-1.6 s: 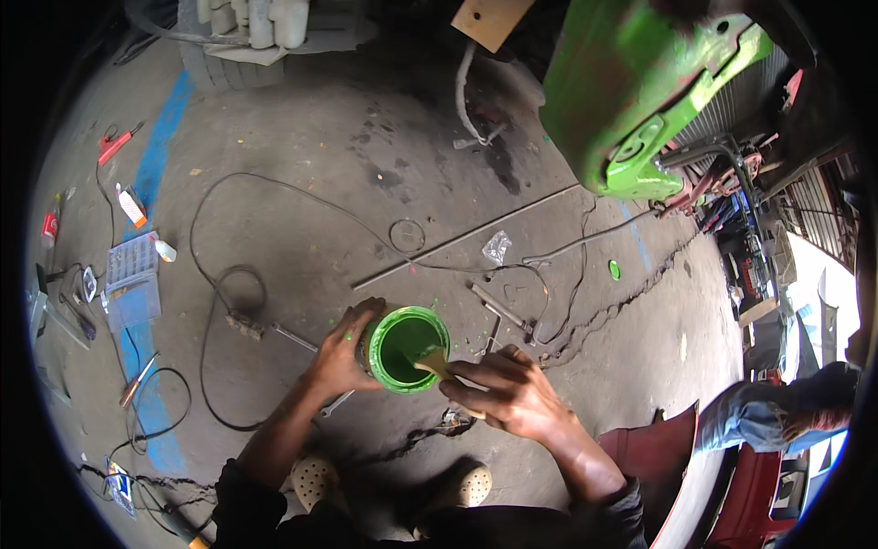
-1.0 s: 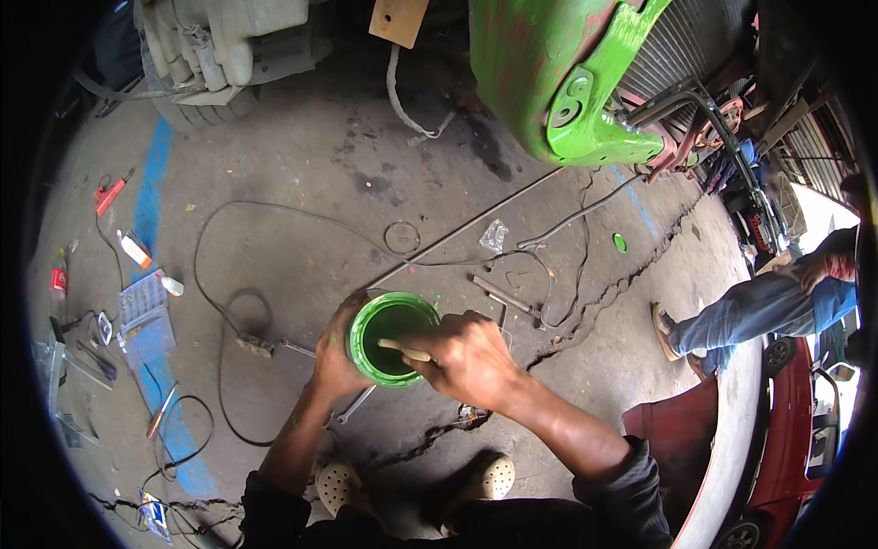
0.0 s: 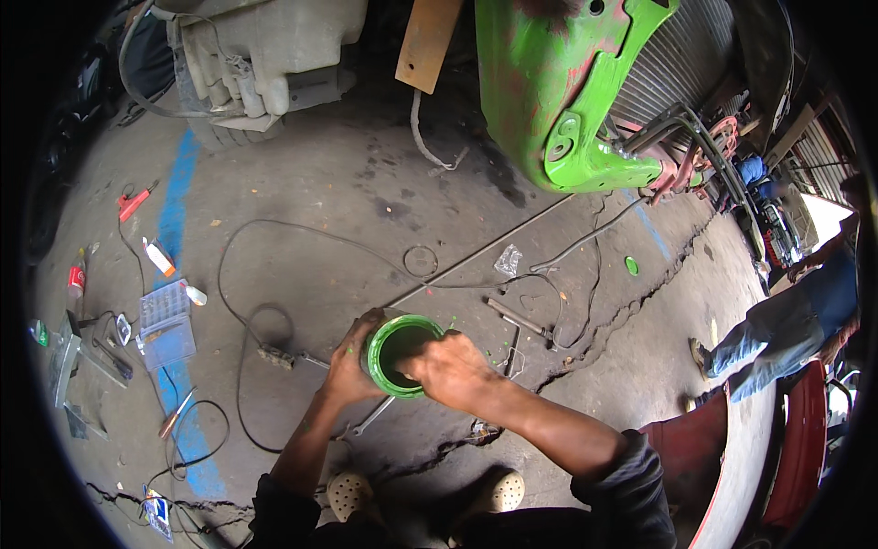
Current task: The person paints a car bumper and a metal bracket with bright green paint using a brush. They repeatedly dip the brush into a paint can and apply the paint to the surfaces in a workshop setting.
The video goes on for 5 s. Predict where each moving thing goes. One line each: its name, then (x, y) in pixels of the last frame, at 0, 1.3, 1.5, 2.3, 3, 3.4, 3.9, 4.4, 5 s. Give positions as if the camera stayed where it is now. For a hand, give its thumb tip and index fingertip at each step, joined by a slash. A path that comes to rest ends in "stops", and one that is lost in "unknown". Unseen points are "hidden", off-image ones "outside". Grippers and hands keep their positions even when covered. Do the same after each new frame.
open can of green paint: (403, 355) (402, 337) (396, 331) (382, 320) (392, 330) (403, 335) (416, 312) (408, 265) (405, 269)
wooden-handled paintbrush: (407, 365) (421, 333) (416, 335) (458, 347) (489, 327) (442, 362) (474, 327) (463, 198) (492, 273)
left hand: (405, 381)/(376, 316) (398, 363)/(368, 305) (391, 361)/(358, 300) (372, 354)/(345, 293) (387, 363)/(356, 307) (400, 371)/(367, 312) (416, 359)/(373, 289) (413, 321)/(352, 239) (416, 335)/(343, 233)
right hand: (423, 371)/(403, 361) (418, 339)/(418, 325) (430, 347)/(421, 330) (494, 363)/(483, 352) (507, 331)/(508, 326) (457, 394)/(456, 380) (508, 348)/(513, 327) (476, 320)/(472, 267) (558, 222)/(542, 235)

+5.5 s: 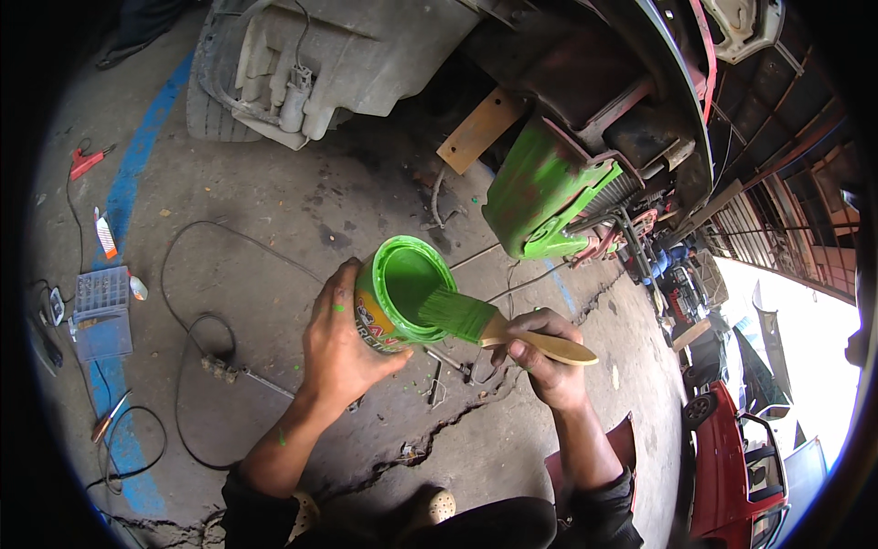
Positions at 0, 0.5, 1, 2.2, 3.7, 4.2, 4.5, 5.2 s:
open can of green paint: (403, 292) (407, 271) (402, 279) (391, 312) (375, 330) (374, 334) stops
wooden-handled paintbrush: (497, 329) (515, 282) (494, 288) (500, 214) (488, 312) (519, 267) (522, 240) (518, 207)
left hand: (400, 344)/(354, 258) (405, 323)/(357, 241) (402, 330)/(355, 250) (390, 358)/(349, 286) (373, 371)/(336, 305) (374, 376)/(335, 308) stops
right hand: (503, 346)/(509, 335) (508, 301)/(516, 286) (499, 318)/(497, 282) (472, 257)/(477, 232) (479, 346)/(474, 323) (504, 306)/(500, 280) (499, 287)/(500, 260) (489, 250)/(498, 224)

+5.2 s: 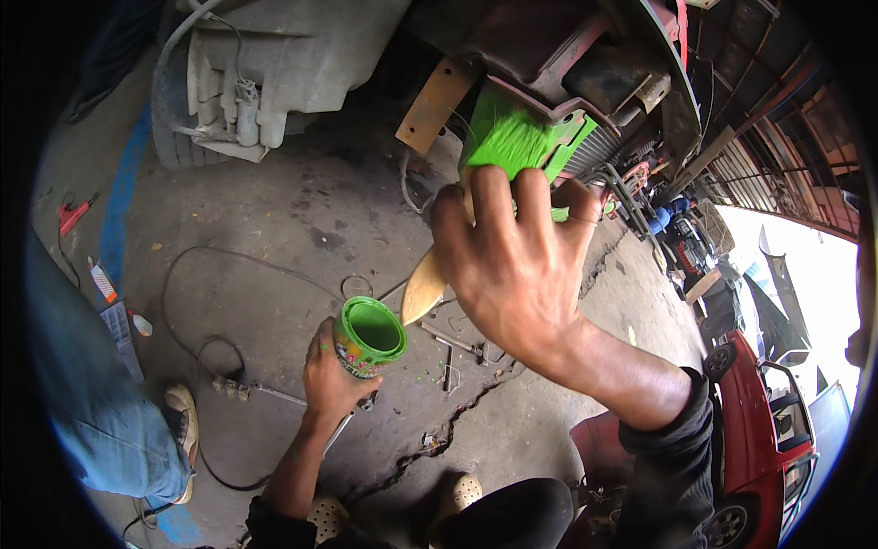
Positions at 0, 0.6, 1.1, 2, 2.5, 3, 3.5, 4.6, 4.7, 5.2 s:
open can of green paint: (369, 336) (367, 341) (376, 344) (364, 347) (374, 351) (390, 379) (403, 381) (414, 381) (409, 380) (406, 379)
wooden-handled paintbrush: (483, 178) (486, 178) (451, 211) (429, 191) (432, 317) (454, 357) (437, 377) (459, 372) (462, 372) (452, 380)
left hand: (375, 377)/(328, 317) (374, 381)/(330, 322) (381, 384)/(340, 324) (370, 386)/(326, 329) (374, 389)/(336, 330) (382, 417)/(362, 349) (388, 414)/(384, 344) (399, 412)/(394, 350) (396, 414)/(387, 351) (394, 411)/(383, 350)
right hand: (460, 229)/(464, 201) (452, 240)/(467, 218) (441, 268)/(436, 241) (411, 249)/(419, 228) (446, 342)/(435, 332) (471, 350)/(464, 343) (436, 385)/(434, 371) (468, 364)/(475, 364) (474, 362)/(482, 363) (469, 399)/(470, 387)

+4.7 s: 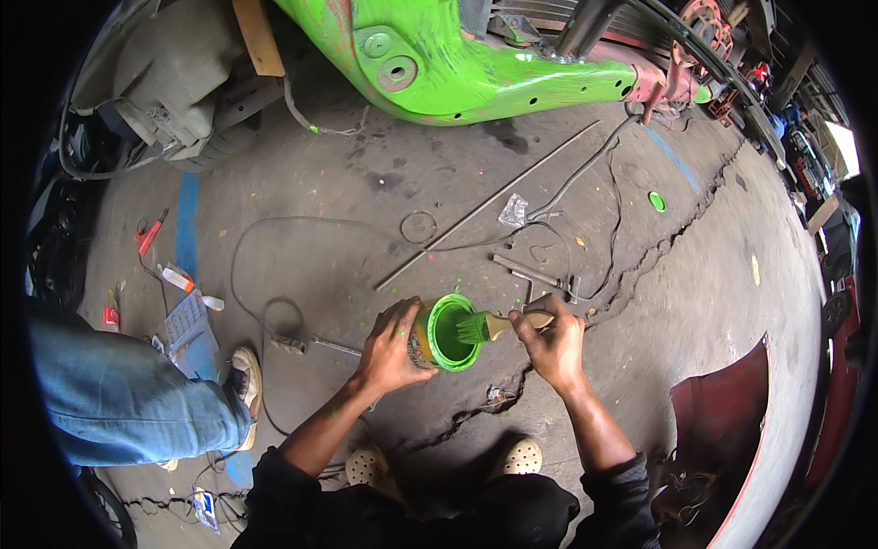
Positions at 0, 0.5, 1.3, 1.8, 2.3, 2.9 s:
open can of green paint: (446, 332) (444, 330) (425, 329) (398, 318) (375, 315) (425, 266)
wooden-handled paintbrush: (497, 325) (477, 338) (498, 336) (565, 331) (594, 294) (636, 205)
left hand: (432, 370)/(415, 299) (432, 366)/(412, 298) (421, 368)/(389, 301) (400, 360)/(376, 297) (389, 377)/(364, 302) (438, 346)/(409, 260)
right hand: (513, 313)/(527, 314) (499, 363)/(499, 348) (531, 332)/(527, 334) (591, 344)/(582, 340) (617, 301)/(605, 300) (659, 208)/(645, 198)

